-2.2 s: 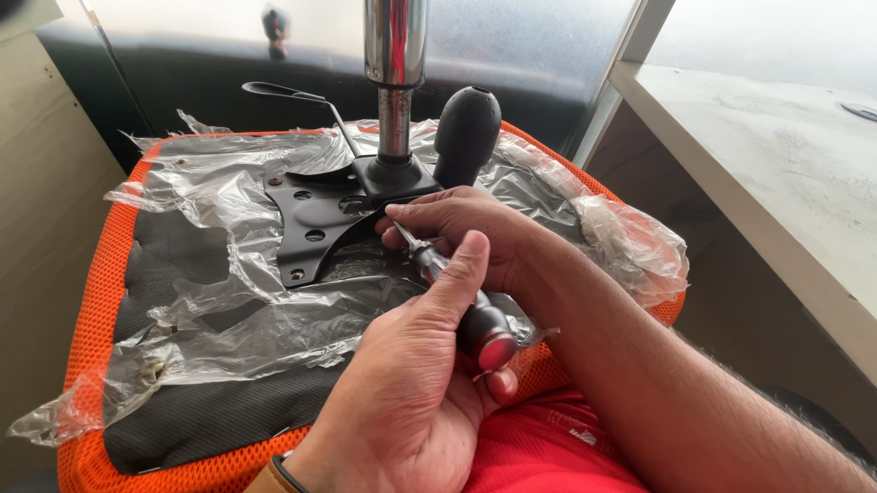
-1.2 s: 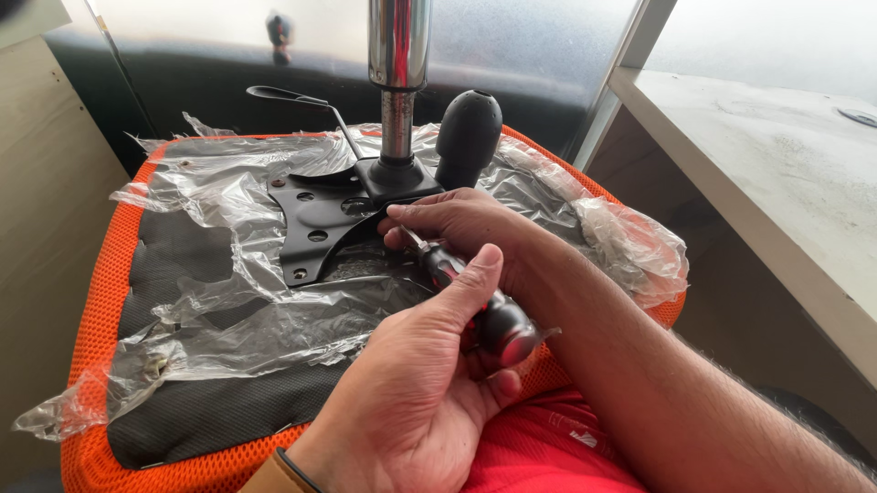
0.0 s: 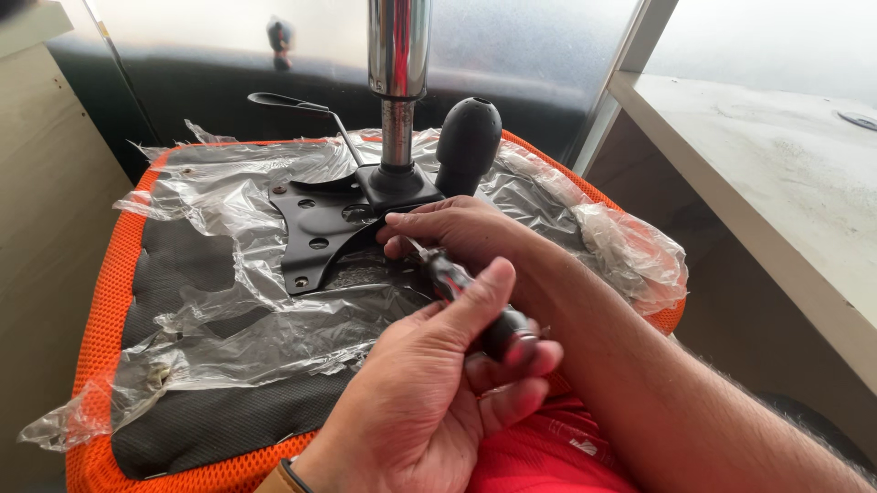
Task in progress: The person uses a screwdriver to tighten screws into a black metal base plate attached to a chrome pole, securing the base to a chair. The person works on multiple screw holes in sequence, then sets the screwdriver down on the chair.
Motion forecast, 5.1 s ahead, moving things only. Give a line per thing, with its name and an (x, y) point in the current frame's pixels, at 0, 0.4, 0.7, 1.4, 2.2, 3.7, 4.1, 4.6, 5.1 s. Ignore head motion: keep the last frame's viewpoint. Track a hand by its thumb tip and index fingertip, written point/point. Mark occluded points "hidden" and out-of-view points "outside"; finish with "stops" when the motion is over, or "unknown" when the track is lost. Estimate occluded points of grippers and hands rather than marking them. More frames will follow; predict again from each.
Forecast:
left hand: (484, 275)/(509, 304) (480, 302)/(516, 314) (476, 248)/(506, 289) (485, 288)/(533, 303) (481, 284)/(497, 307) (492, 281)/(529, 308) (503, 275)/(511, 307) (492, 304)/(511, 313) (489, 299)/(520, 310)

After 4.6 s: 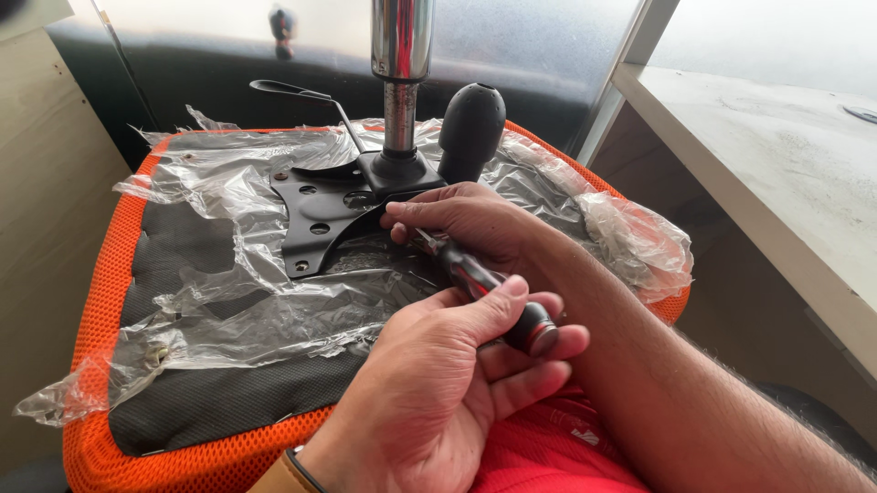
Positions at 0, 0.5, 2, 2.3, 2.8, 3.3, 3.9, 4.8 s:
black and red screwdriver: (477, 281) (481, 283) (443, 295) (474, 282) (476, 281) (469, 276) (479, 285) (460, 305)
left hand: (496, 291)/(516, 299) (494, 285)/(525, 297) (475, 249)/(491, 295) (478, 282)/(506, 300) (467, 278)/(509, 295) (462, 277)/(508, 280) (480, 292)/(516, 302) (500, 269)/(516, 302)

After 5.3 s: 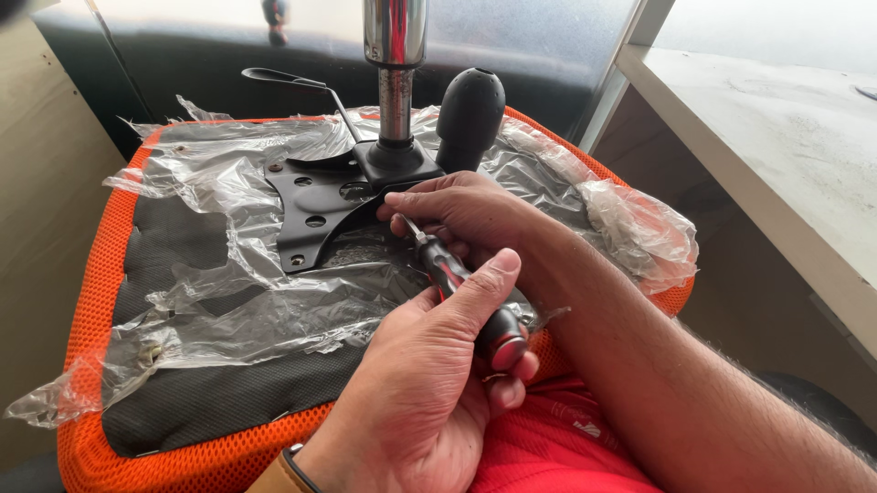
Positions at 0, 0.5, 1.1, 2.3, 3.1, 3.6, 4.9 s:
black and red screwdriver: (458, 283) (480, 273) (481, 265) (483, 273) stops
left hand: (500, 256)/(505, 284) (508, 259)/(520, 282) (494, 242)/(511, 265) (490, 283)/(536, 289) (489, 270)/(507, 286) (473, 282)/(500, 289) (489, 268)/(542, 266)

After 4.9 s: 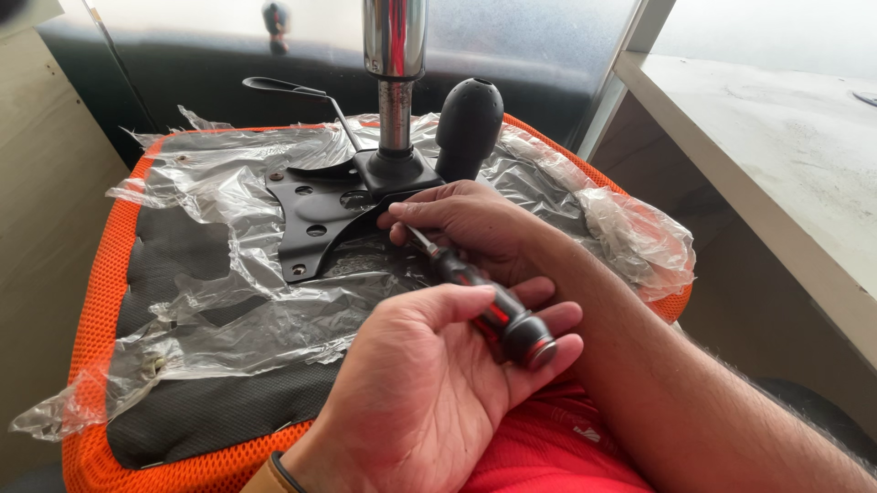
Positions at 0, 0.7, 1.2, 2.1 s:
black and red screwdriver: (476, 290) (479, 298) (379, 235) (383, 258)
left hand: (483, 281)/(534, 277) (492, 299)/(521, 293) (365, 279)/(353, 239) (343, 281)/(322, 245)
right hand: (396, 205)/(385, 224) (396, 210)/(387, 228) (472, 178)/(453, 185) (486, 268)/(483, 225)

